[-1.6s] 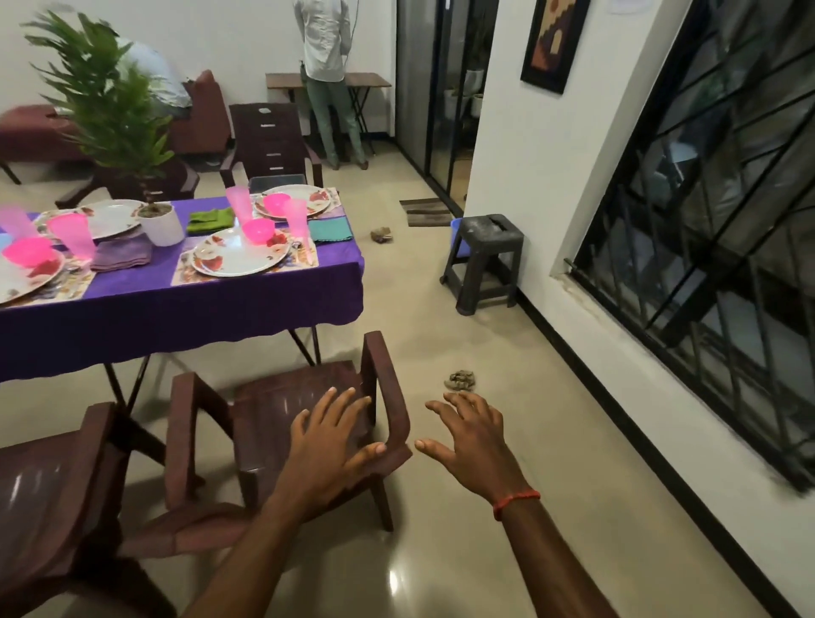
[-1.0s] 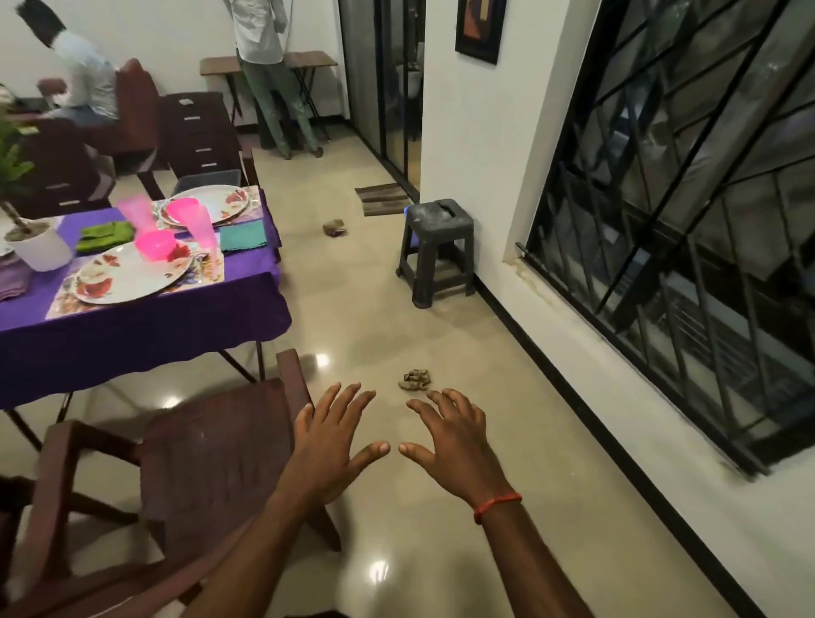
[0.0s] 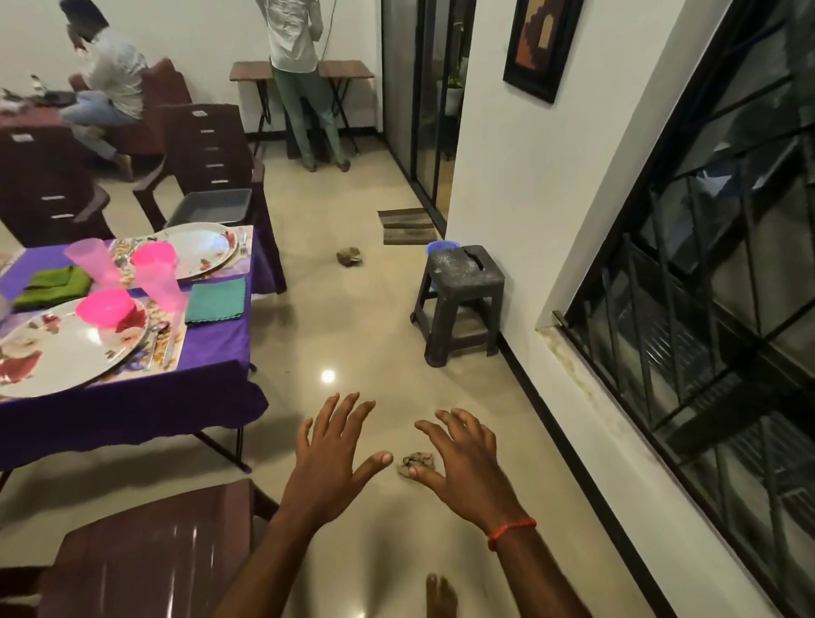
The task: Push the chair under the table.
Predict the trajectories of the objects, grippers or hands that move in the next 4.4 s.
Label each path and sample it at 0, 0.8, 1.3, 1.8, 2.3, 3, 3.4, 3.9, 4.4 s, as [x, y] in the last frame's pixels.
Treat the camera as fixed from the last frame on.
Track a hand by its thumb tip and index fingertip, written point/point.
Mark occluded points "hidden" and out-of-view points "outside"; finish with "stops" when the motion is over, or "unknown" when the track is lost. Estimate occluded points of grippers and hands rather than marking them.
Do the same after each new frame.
left hand: [388, 451]/[370, 400] [384, 300]/[361, 276] [359, 240]/[341, 226] [344, 203]/[328, 195] [337, 175]/[319, 171] [288, 153]/[266, 155] [259, 148]/[235, 150] [219, 146]/[192, 151] [198, 149]/[171, 160]
right hand: [410, 462]/[417, 419] [392, 302]/[396, 272] [362, 239]/[366, 232] [349, 206]/[353, 195] [343, 177]/[341, 169] [304, 159]/[296, 152] [271, 150]/[260, 144] [231, 143]/[216, 139] [201, 147]/[180, 149]

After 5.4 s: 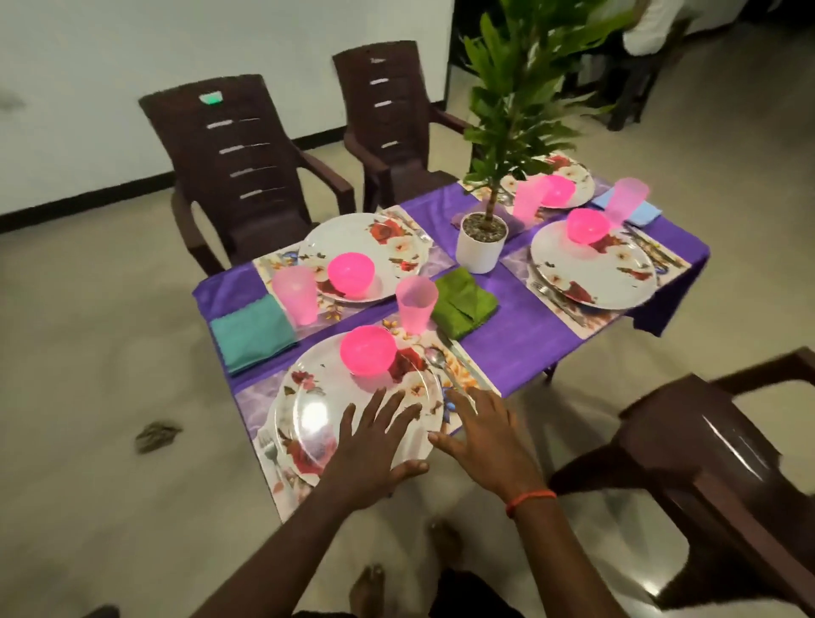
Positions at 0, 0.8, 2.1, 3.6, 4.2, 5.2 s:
left hand: [427, 459]/[415, 406] [326, 470]/[309, 497] [285, 479]/[275, 480] [277, 479]/[244, 474] [271, 447]/[244, 425] [304, 430]/[276, 415]
right hand: [428, 432]/[445, 391] [431, 404]/[423, 369] [446, 368]/[432, 349] [476, 383]/[458, 364] [460, 372]/[462, 361] [458, 329]/[475, 308]

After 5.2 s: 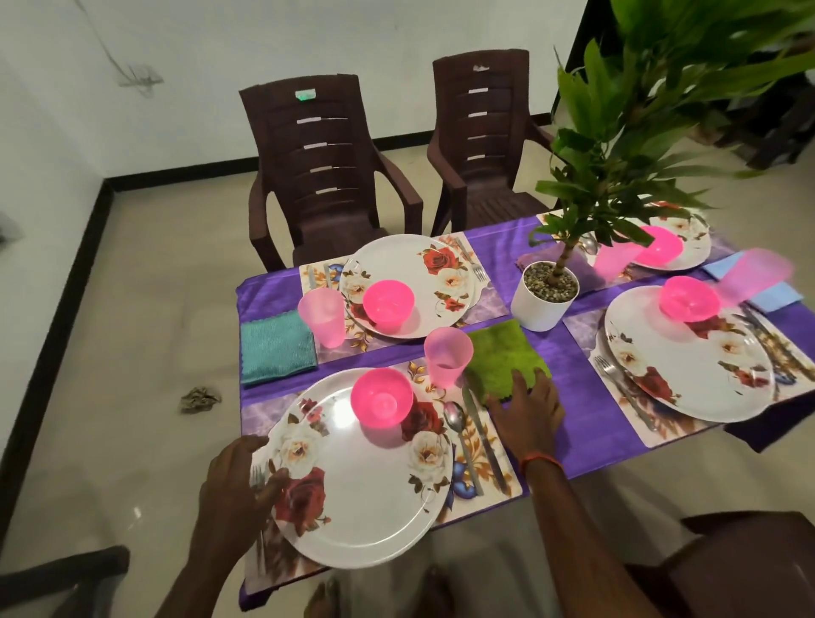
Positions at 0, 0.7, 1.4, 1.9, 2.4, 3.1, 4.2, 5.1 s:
left hand: [288, 476]/[266, 450] [310, 468]/[304, 422] [276, 564]/[288, 493] outside outside outside unknown
right hand: [490, 398]/[517, 377] [436, 440]/[465, 420] [372, 605]/[412, 577] outside outside outside unknown

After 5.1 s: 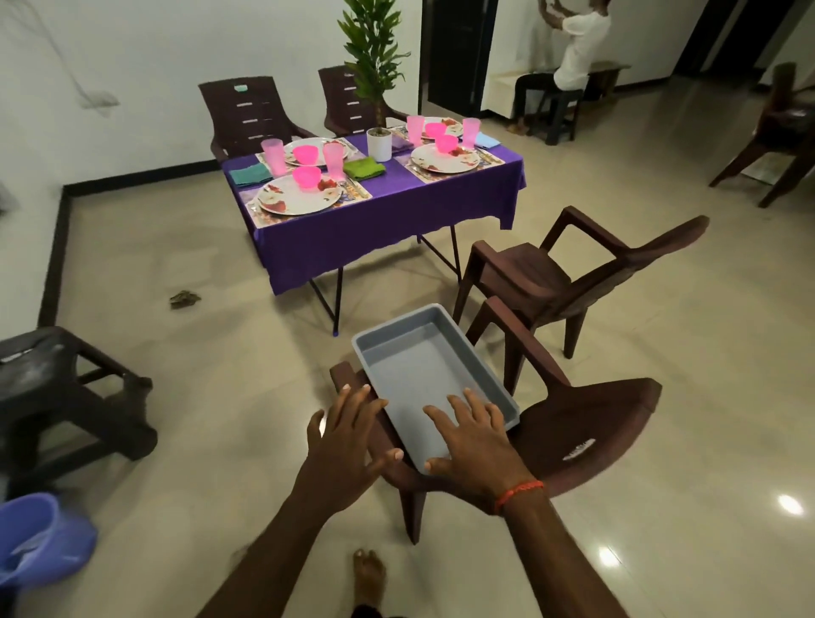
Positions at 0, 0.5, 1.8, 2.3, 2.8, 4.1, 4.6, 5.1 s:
maroon plastic armchair: [497, 427] [497, 427] [480, 423] [462, 400] [435, 358] [433, 351] [414, 369] [414, 369]
gray plastic tray: [430, 380] [430, 380] [433, 384] [422, 369] [401, 333] [397, 331] [399, 338] [399, 338]
left hand: [400, 445]/[380, 404] [502, 487]/[464, 435] [608, 480]/[539, 452] [565, 433]/[508, 412] [500, 357]/[456, 347] [505, 345]/[464, 348] [472, 360]/[441, 362] [418, 390]/[378, 388]
right hand: [423, 458]/[427, 399] [520, 487]/[522, 419] [616, 451]/[610, 433] [584, 398]/[580, 399] [528, 347]/[519, 338] [523, 339]/[518, 334] [490, 336]/[475, 316] [431, 378]/[411, 358]

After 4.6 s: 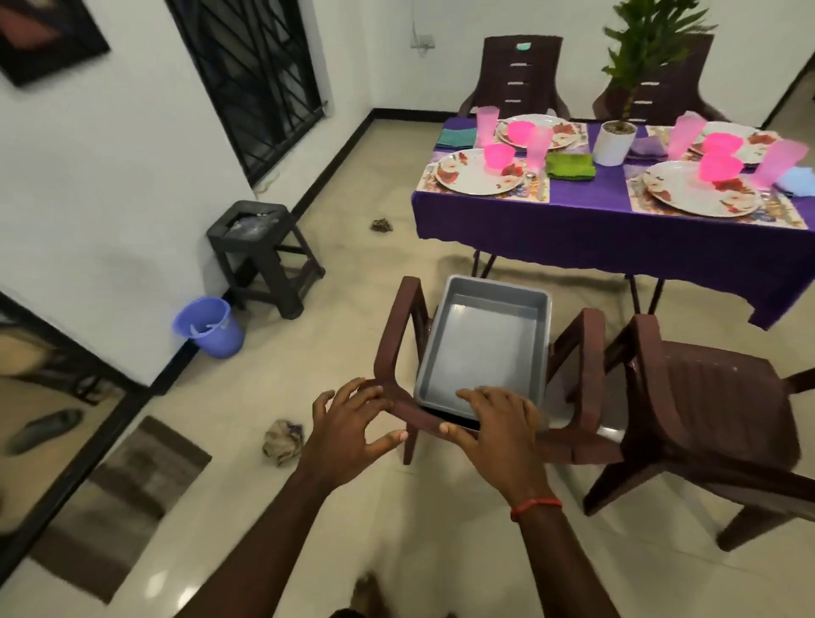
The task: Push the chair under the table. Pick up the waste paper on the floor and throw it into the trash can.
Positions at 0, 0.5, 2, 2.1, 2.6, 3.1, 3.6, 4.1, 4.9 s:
crumpled brown paper bag with purple print: [283, 441] [283, 441] [283, 441] [283, 441] [283, 441] [284, 440] [277, 424] [238, 339] [212, 249]
left hand: [403, 430]/[389, 407] [313, 413]/[307, 384] [210, 342]/[209, 347] [219, 342]/[216, 349] [255, 387]/[250, 390] [274, 424]/[265, 420] [265, 401]/[259, 399] [216, 325]/[214, 310] [162, 234]/[165, 240]
right hand: [442, 423]/[457, 390] [332, 412]/[344, 380] [236, 355]/[249, 344] [241, 355]/[254, 346] [264, 395]/[279, 391] [284, 435]/[303, 428] [278, 417]/[283, 419] [235, 326]/[249, 324] [204, 248]/[220, 248]

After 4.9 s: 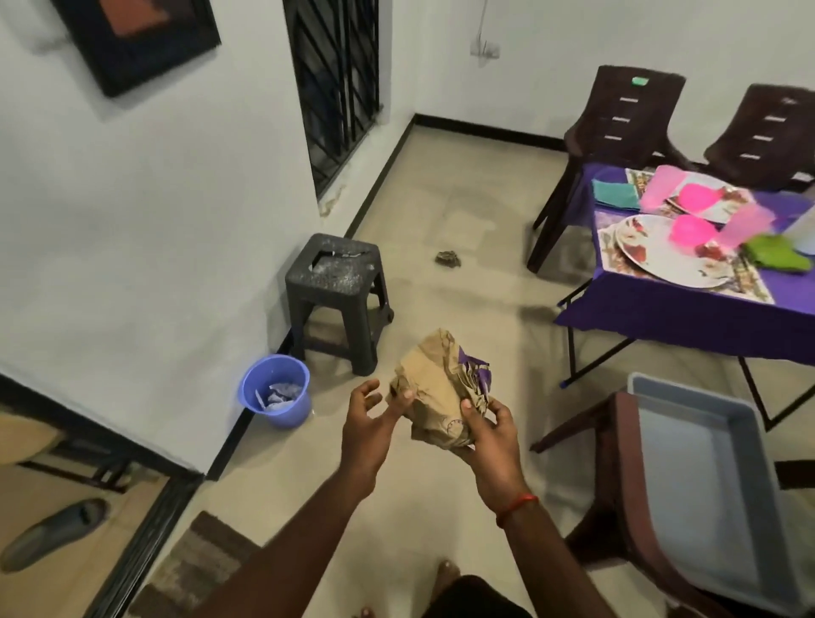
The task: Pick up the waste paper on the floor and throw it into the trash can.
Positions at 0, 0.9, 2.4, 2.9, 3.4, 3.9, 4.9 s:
crumpled brown paper bag with purple print: [441, 389] [449, 257] [462, 152] [443, 142] [432, 144] [423, 186] [428, 179]
small crumpled brown paper: [447, 259] [447, 259] [447, 259] [447, 259] [447, 259] [447, 259] [456, 184]
left hand: [408, 388]/[380, 378] [439, 256]/[419, 247] [464, 148]/[447, 150] [443, 139]/[429, 143] [431, 140]/[419, 143] [420, 177]/[408, 185] [422, 173]/[414, 181]
right hand: [462, 406]/[472, 397] [471, 269]/[475, 266] [499, 145]/[500, 147] [481, 142]/[481, 146] [463, 161]/[465, 163] [450, 224]/[455, 224] [456, 182]/[458, 174]

